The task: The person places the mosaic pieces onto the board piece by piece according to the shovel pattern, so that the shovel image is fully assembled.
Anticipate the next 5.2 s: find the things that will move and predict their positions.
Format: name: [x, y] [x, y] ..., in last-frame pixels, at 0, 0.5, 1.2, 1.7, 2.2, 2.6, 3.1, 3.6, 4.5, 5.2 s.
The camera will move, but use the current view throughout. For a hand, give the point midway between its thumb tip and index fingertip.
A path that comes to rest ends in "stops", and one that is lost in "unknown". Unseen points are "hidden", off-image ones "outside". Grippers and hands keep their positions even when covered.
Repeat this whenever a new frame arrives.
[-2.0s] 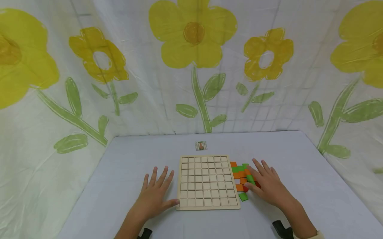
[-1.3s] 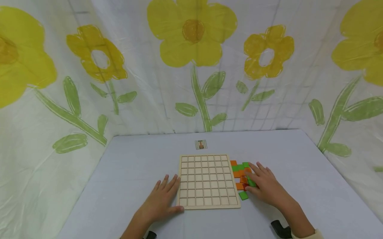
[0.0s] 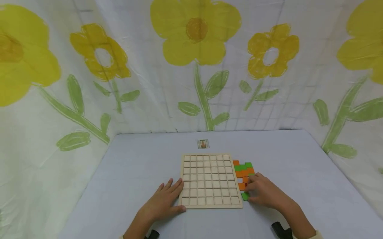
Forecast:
green square mosaic tile: [245, 197] [243, 190] [237, 180] [232, 176] [229, 170] [226, 165] [222, 162] [218, 159] [209, 158] [201, 157]
right hand: [244, 198] [242, 192] [234, 182] [230, 177] [227, 171] [224, 167] [220, 163] [216, 160] [207, 160] [200, 160]

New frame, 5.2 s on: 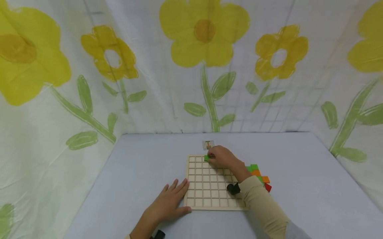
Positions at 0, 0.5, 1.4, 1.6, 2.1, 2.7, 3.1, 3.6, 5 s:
green square mosaic tile: [261, 187] [261, 187] [261, 187] [261, 187] [261, 187] [261, 187] [261, 186] [261, 187] [250, 173]
right hand: [205, 161] [202, 160] [204, 162] [210, 167] [245, 180] [259, 189] [259, 189] [259, 189] [249, 178]

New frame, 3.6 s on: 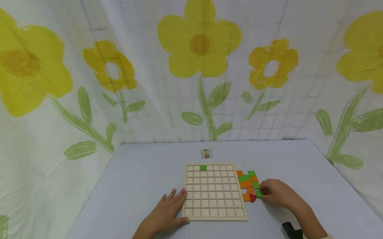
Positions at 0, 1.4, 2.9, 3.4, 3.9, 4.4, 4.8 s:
green square mosaic tile: [259, 194] [248, 181] [233, 172] [229, 170] [222, 169] [217, 168] [213, 168]
right hand: [258, 197] [246, 185] [232, 173] [227, 172] [221, 171] [215, 170] [212, 169]

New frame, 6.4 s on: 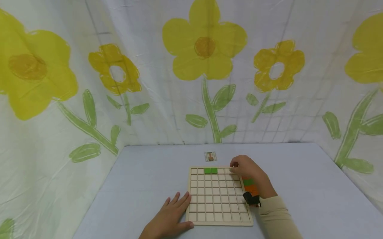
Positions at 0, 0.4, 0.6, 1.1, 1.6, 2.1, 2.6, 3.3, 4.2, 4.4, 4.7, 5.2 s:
green square mosaic tile: [257, 177] [257, 177] [257, 177] [257, 177] [257, 177] [257, 177] [258, 177] [257, 175] [253, 173] [252, 173] stops
right hand: [228, 170] [246, 177] [253, 178] [258, 177] [257, 177] [258, 176] [257, 176] [256, 174] [253, 172] stops

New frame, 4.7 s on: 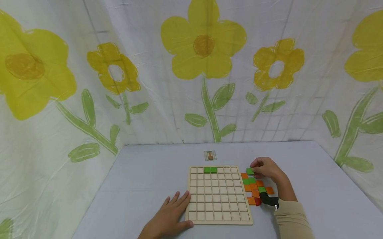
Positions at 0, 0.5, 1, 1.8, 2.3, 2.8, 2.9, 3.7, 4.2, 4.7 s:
green square mosaic tile: [250, 171] [250, 171] [249, 171] [244, 170] [243, 168] [239, 166] [238, 166] [233, 167] [232, 167] [226, 168]
right hand: [249, 170] [250, 170] [248, 169] [243, 168] [242, 166] [238, 164] [237, 165] [232, 166] [231, 165] [226, 166]

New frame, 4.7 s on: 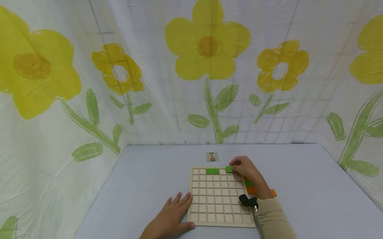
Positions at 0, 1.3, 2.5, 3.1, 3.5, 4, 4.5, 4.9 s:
orange square mosaic tile: [246, 177] [246, 177] [246, 177] [246, 177] [245, 175] [240, 175] [237, 176] [234, 177]
right hand: [228, 167] [222, 169] [246, 178] [246, 176] [245, 173] [240, 175] [236, 175] [233, 175]

